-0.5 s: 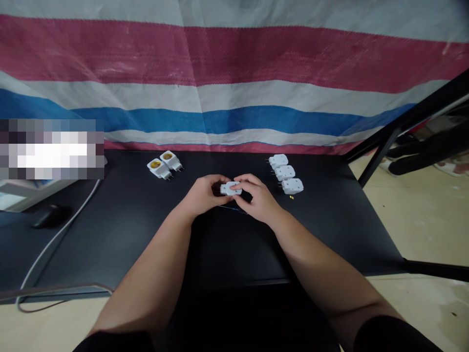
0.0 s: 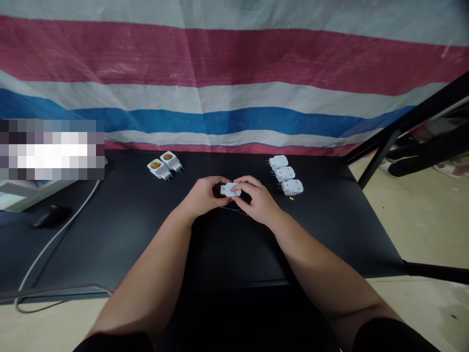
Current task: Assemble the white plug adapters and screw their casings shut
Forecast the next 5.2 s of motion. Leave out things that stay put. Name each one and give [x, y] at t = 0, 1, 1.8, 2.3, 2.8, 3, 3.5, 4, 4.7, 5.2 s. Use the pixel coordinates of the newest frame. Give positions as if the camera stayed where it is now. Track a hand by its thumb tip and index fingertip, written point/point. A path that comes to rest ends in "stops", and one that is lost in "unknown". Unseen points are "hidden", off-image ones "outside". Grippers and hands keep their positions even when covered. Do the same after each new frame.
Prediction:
white plug adapter: [228, 192] [212, 174] [206, 179] [210, 184] [212, 186] [214, 186] [214, 185] [214, 187] [212, 182] [210, 184]
small screwdriver: [234, 210] [230, 208] [244, 180] [245, 182] [246, 182] [247, 186] [246, 182] [246, 182] [244, 186] [242, 185]
left hand: [232, 199]/[233, 186] [219, 177]/[218, 167] [215, 185]/[215, 169] [223, 186]/[221, 178] [227, 184]/[222, 185] [230, 187]/[225, 186] [229, 185]/[224, 185] [228, 185]/[222, 186] [226, 190]/[221, 187] [224, 181]/[220, 181]
right hand: [236, 196]/[231, 192] [232, 210]/[233, 197] [247, 187]/[249, 183] [246, 186]/[247, 183] [247, 183]/[249, 182] [252, 177]/[253, 189] [249, 182]/[251, 182] [249, 180]/[254, 189] [246, 180]/[251, 192] [244, 185]/[246, 189]

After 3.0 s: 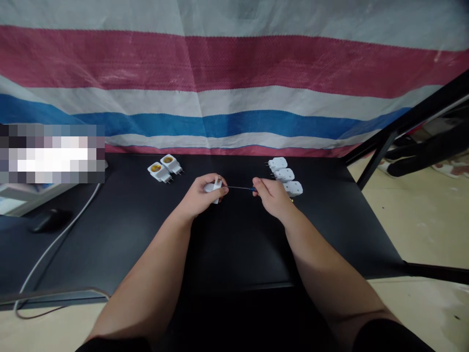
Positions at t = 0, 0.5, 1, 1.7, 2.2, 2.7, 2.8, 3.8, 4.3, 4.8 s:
left hand: [230, 190]/[225, 189] [230, 188]/[225, 188] [228, 188]/[223, 189] [226, 192]/[222, 190] [225, 184]/[220, 184] [214, 172]/[212, 175] [218, 174]/[214, 177] [225, 179]/[220, 182] [219, 172]/[218, 179] [219, 175]/[217, 179]
right hand: [252, 180]/[254, 192] [250, 185]/[251, 184] [249, 183]/[254, 191] [247, 183]/[251, 195] [244, 187]/[247, 192] [244, 193]/[246, 191] stops

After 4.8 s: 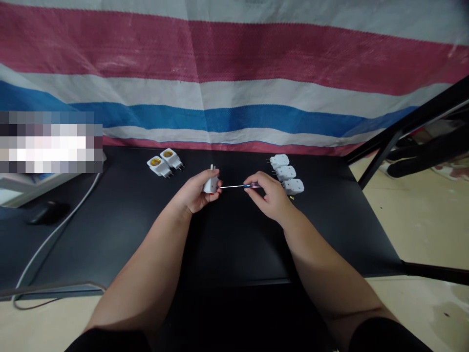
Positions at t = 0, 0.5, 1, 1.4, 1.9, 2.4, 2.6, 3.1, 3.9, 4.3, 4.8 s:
left hand: [219, 170]/[217, 175] [218, 169]/[216, 174] [222, 172]/[218, 176] [227, 175]/[219, 177] [228, 177]/[219, 176] [229, 182]/[218, 178] [228, 179]/[218, 177] [230, 184]/[214, 180] [220, 166]/[218, 172] [227, 171]/[220, 176] [228, 172]/[218, 176]
right hand: [246, 188]/[244, 186] [245, 193]/[246, 187] [244, 187]/[250, 198] [245, 182]/[253, 196] [244, 180]/[251, 198] [243, 182]/[250, 196] [242, 187]/[247, 193] [242, 185]/[249, 193] [241, 189]/[244, 188] [242, 184]/[247, 196] [240, 186]/[246, 196]

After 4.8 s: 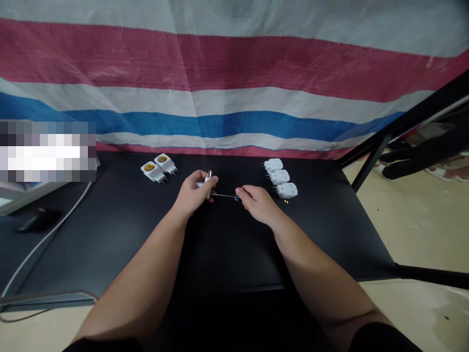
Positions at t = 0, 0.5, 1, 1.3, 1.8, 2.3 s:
left hand: [221, 177]/[212, 181] [219, 178]/[209, 180] [218, 178]/[207, 180] [218, 177]/[207, 180] [219, 182]/[208, 180] [205, 165]/[204, 179]

